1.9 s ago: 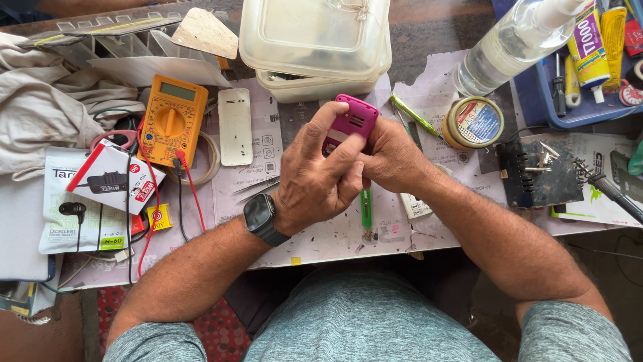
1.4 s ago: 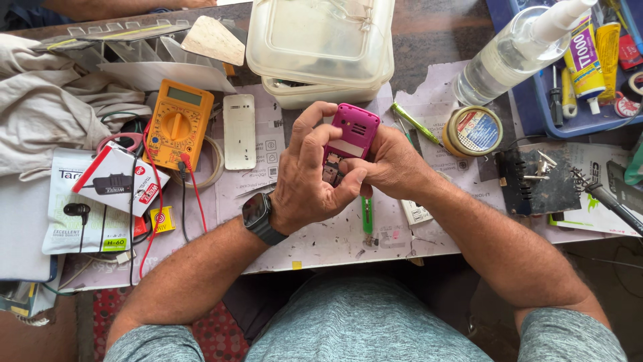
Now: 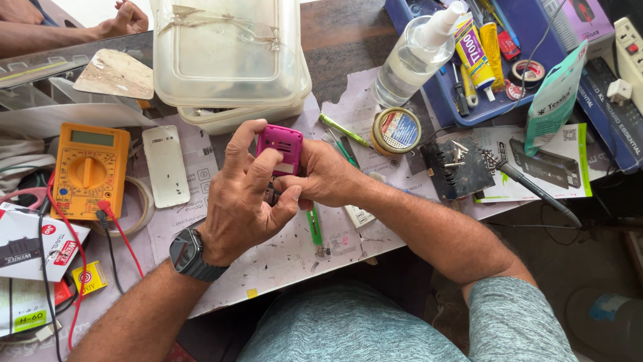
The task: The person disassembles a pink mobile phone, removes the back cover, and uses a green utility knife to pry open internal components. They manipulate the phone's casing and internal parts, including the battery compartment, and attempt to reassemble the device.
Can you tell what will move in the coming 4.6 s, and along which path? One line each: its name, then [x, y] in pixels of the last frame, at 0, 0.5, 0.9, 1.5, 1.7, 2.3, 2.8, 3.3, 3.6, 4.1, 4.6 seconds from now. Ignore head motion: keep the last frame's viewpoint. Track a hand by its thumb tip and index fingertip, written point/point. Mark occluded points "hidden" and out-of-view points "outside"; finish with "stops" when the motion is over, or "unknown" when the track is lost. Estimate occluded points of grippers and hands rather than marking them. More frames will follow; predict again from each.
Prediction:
pink mobile phone: [275, 166] [277, 160] [276, 162] [279, 163] [278, 164] [280, 165] [281, 162] [278, 185] [273, 185] [280, 182] [284, 191]
left hand: [298, 188]/[276, 153] [299, 185]/[293, 155] [303, 187]/[290, 145] [303, 191]/[292, 159] [304, 190]/[293, 150] [303, 189]/[294, 154] [307, 192]/[298, 155] [274, 159]/[266, 136] [260, 153]/[257, 137] [273, 163]/[271, 149] [278, 166]/[276, 153]
right hand: [274, 185]/[271, 172] [275, 181]/[266, 161] [277, 180]/[272, 163] [277, 184]/[271, 165] [279, 182]/[270, 161] [277, 184]/[270, 168] [282, 186]/[275, 167] [284, 196]/[278, 186] [280, 178]/[273, 171] [290, 161]/[286, 162] [302, 162]/[285, 165]

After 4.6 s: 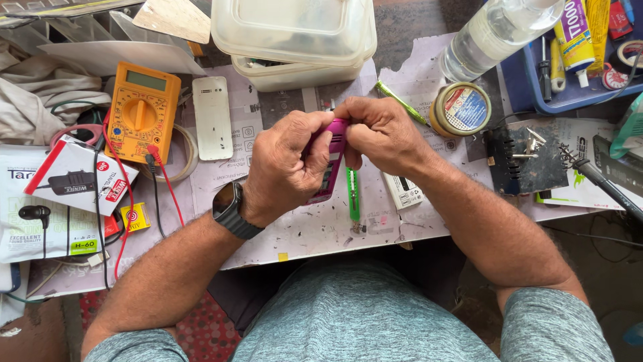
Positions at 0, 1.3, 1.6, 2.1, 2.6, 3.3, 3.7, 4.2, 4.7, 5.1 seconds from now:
pink mobile phone: [330, 161] [331, 137] [331, 136] [332, 139] [339, 142] [366, 147] stops
left hand: [329, 133]/[331, 118] [326, 130]/[321, 105] [327, 131]/[325, 113] [327, 132]/[317, 121] [326, 132]/[321, 105] [337, 151]/[335, 123] [337, 157]/[337, 132] [338, 160]/[336, 131] [337, 154]/[340, 135] [332, 145]/[335, 137]
right hand: [351, 133]/[332, 134] [339, 131]/[323, 109] [338, 131]/[324, 109] [338, 133]/[323, 112] [343, 128]/[324, 106] [360, 130]/[336, 112] [357, 137]/[335, 122] stops

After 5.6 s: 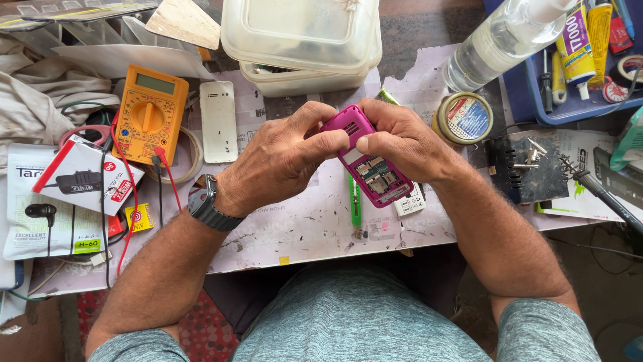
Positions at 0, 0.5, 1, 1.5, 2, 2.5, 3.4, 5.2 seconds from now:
pink mobile phone: [367, 156] [347, 143] [340, 141] [338, 142] [338, 141] [339, 143] [337, 148] [318, 170]
left hand: [338, 151]/[349, 138] [339, 141]/[344, 120] [330, 138]/[331, 121] [325, 145]/[345, 123] [325, 142]/[344, 121] [330, 143]/[340, 127] [329, 137]/[317, 107] [280, 148]/[281, 136]
right hand: [361, 142]/[341, 125] [346, 135]/[336, 115] [342, 134]/[341, 110] [338, 134]/[338, 111] [337, 133]/[338, 114] [338, 134]/[337, 113] [342, 139]/[331, 116] [419, 222]/[437, 202]

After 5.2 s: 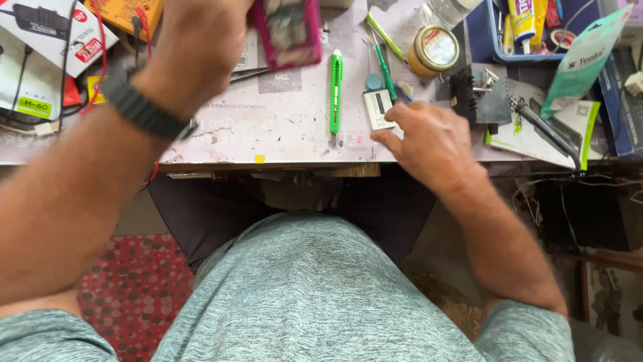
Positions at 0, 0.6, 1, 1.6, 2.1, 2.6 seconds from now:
pink mobile phone: [287, 20] [241, 106] [263, 114] [265, 110] [272, 108] [274, 110]
white phone battery: [380, 109] [371, 112] [364, 150] [337, 128] [263, 124] [255, 125]
left hand: outside [225, 90]/[241, 83] [254, 95]/[270, 89] [239, 97]/[277, 99] [250, 100]/[283, 95] [255, 100]/[287, 100]
right hand: [372, 135]/[390, 120] [381, 122]/[384, 114] [364, 157]/[360, 145] [352, 141]/[357, 115] [290, 129]/[284, 106] [276, 129]/[273, 105]

